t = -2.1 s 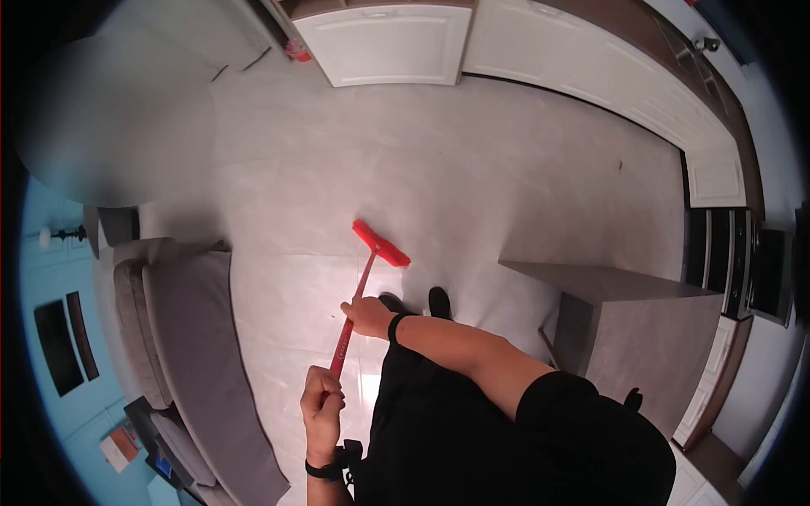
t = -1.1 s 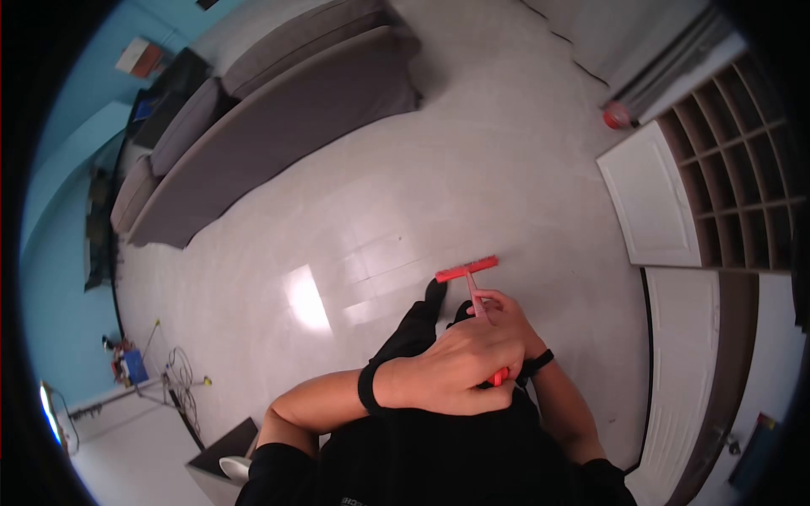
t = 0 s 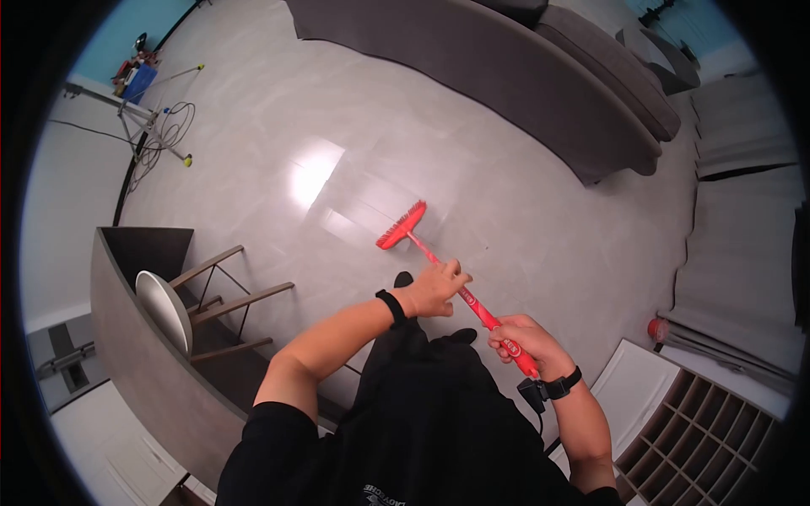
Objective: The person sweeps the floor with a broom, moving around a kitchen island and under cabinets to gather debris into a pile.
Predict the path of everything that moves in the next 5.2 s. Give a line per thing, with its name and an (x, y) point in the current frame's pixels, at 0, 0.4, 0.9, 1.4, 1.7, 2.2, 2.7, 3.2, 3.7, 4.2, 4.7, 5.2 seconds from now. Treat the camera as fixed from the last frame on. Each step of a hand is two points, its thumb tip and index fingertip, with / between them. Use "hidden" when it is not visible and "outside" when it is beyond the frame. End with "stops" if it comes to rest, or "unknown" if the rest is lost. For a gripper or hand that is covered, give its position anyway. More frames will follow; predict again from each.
red broom: (449, 276) (402, 256) (332, 211) (242, 144) (264, 145) (389, 218) (480, 304) (348, 173) (281, 110) (405, 191) (472, 214) (321, 60)
left hand: (455, 300)/(466, 282) (443, 289)/(431, 280) (376, 237)/(364, 232) (266, 161)/(259, 151) (292, 161)/(286, 155) (426, 263)/(422, 250) (497, 366)/(502, 345) (386, 219)/(385, 200) (244, 207)/(244, 210) (252, 253)/(251, 258) (293, 141)/(294, 146) (301, 88)/(302, 89)
right hand: (494, 331)/(494, 336) (484, 331)/(475, 321) (407, 247)/(405, 233) (264, 151)/(265, 147) (288, 150)/(289, 148) (443, 269)/(443, 257) (522, 393)/(527, 381) (390, 220)/(395, 209) (314, 117)/(316, 120) (459, 257)/(466, 255) (523, 294)/(531, 289) (358, 73)/(367, 74)

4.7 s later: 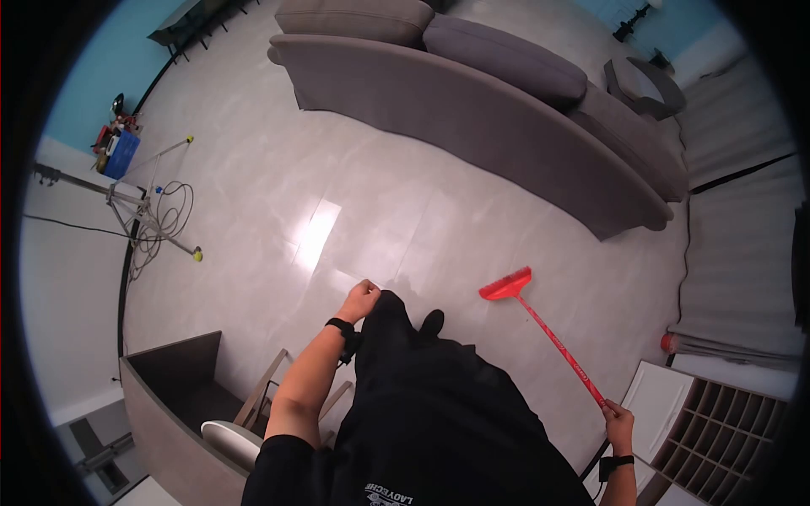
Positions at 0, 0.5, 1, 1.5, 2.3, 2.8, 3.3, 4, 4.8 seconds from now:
red broom: (561, 348) (395, 191) (335, 157) (369, 174) (542, 272) (402, 147) (358, 99) (486, 204) (507, 210)
left hand: (377, 290)/(375, 291) (384, 234)/(382, 233) (358, 192)/(359, 174) (402, 212)/(394, 198) (513, 260)/(512, 257) (433, 189)/(432, 177) (374, 130)/(374, 123) (494, 262)/(496, 249) (498, 263)/(497, 249)
right hand: (606, 407)/(609, 400) (465, 232)/(468, 227) (379, 179)/(388, 183) (411, 198)/(415, 200) (591, 339)/(592, 340) (457, 177)/(459, 180) (389, 107)/(389, 109) (518, 255)/(520, 252) (539, 273)/(537, 265)

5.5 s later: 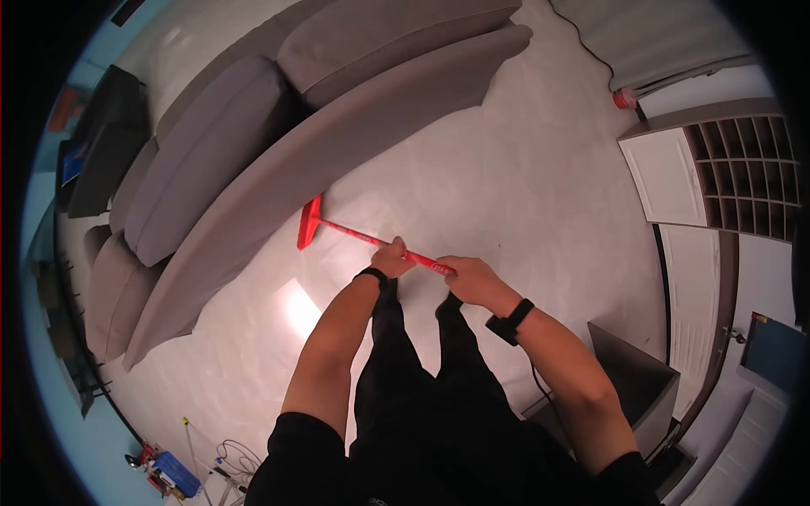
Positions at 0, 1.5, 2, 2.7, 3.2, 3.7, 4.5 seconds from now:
red broom: (376, 242) (421, 314) (535, 277) (530, 334) (489, 349) (577, 307) (635, 317)
left hand: (418, 263)/(400, 252) (450, 325)/(434, 316) (560, 299)/(548, 287) (543, 339)/(529, 328) (516, 349)/(499, 338) (597, 321)/(584, 310) (643, 326)/(634, 314)
right hand: (449, 274)/(439, 266) (492, 347)/(482, 338) (599, 329)/(594, 316) (597, 368)/(592, 356) (557, 372)/(549, 365) (637, 331)/(631, 323) (683, 347)/(680, 337)

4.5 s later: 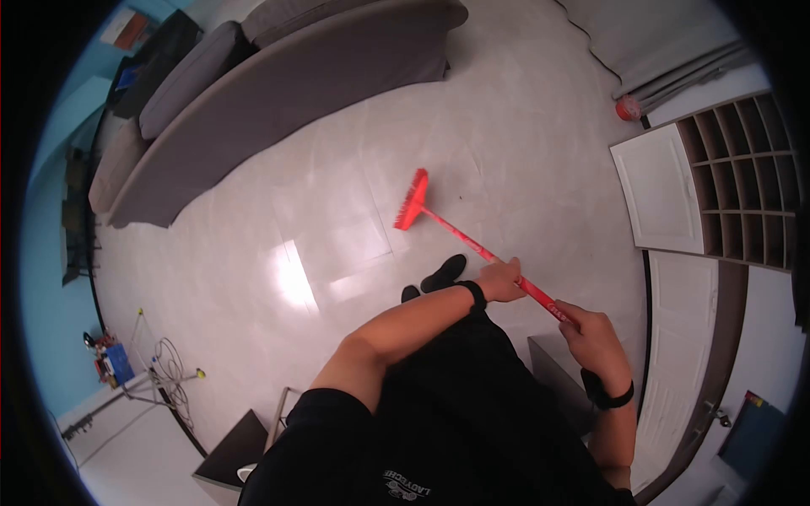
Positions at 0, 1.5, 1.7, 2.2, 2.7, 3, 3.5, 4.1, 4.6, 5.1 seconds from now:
red broom: (485, 254) (608, 186) (595, 160) (426, 84) (406, 70) (461, 62) (488, 109) (520, 102) (505, 99) (540, 172)
left hand: (525, 294)/(514, 274) (625, 223)/(614, 210) (618, 200)/(605, 187) (460, 120)/(446, 114) (433, 99)/(421, 96) (484, 96)/(476, 91) (501, 154)/(496, 146) (524, 143)/(525, 133) (505, 138)/(504, 129) (541, 235)/(545, 229)
right hand: (568, 326)/(564, 304) (670, 223)/(663, 212) (666, 197)/(659, 186) (494, 97)/(487, 89) (454, 69)/(450, 70) (507, 77)/(505, 76) (529, 146)/(529, 145) (561, 135)/(561, 129) (536, 128)/(536, 128) (586, 232)/(585, 230)

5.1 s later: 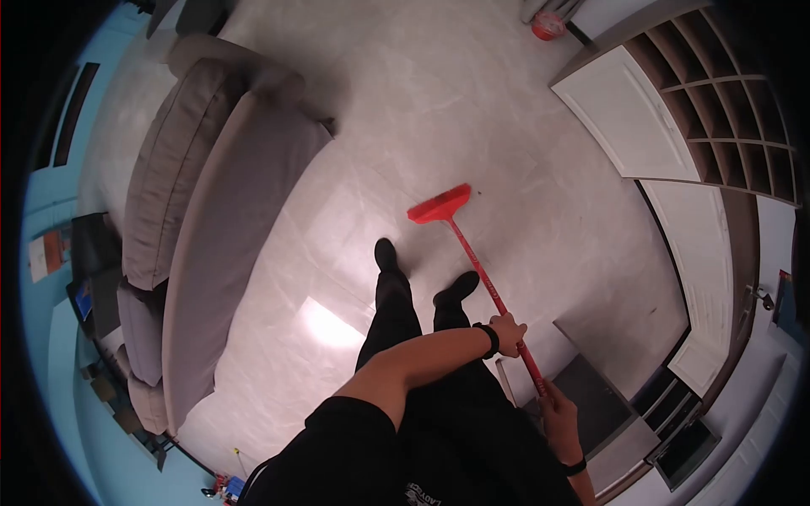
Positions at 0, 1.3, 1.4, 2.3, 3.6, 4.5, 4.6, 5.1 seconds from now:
red broom: (489, 287) (515, 289) (534, 296) (486, 191) (528, 211) (525, 133) (519, 122) (522, 120)
left hand: (512, 354)/(515, 336) (536, 331)/(531, 313) (553, 340)/(550, 323) (508, 240)/(503, 220) (532, 275)/(533, 260) (529, 196)/(528, 181) (523, 182)/(520, 167) (514, 180)/(509, 162)
right hand: (544, 397)/(546, 380) (574, 367)/(574, 352) (587, 375)/(588, 361) (559, 299)/(560, 275) (573, 312)/(574, 301) (581, 215)/(581, 207) (574, 185)/(575, 179) (573, 175)/(570, 177)

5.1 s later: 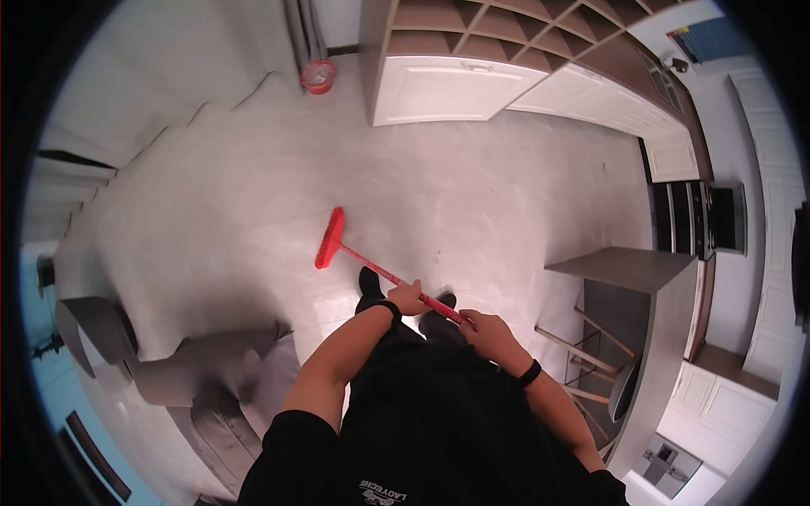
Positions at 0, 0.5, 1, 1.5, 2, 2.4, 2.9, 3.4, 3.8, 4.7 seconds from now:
red broom: (396, 281) (445, 283) (536, 280) (512, 318) (503, 338) (578, 261) (614, 239) (555, 270) (560, 251) (616, 184)
left hand: (431, 311)/(416, 293) (469, 311)/(455, 293) (540, 301)/(527, 288) (526, 323)/(510, 314) (523, 335)/(508, 327) (589, 270)/(579, 261) (616, 251)/(608, 243) (560, 271)/(546, 268) (570, 251)/(554, 250) (624, 191)/(612, 186)
right hand: (463, 324)/(462, 313) (512, 319)/(508, 315) (591, 310)/(584, 306) (578, 337)/(569, 330) (569, 342)/(565, 339) (629, 270)/(624, 267) (658, 256)/(654, 253) (603, 260)/(597, 260) (608, 238)/(605, 240) (657, 178)/(652, 179)

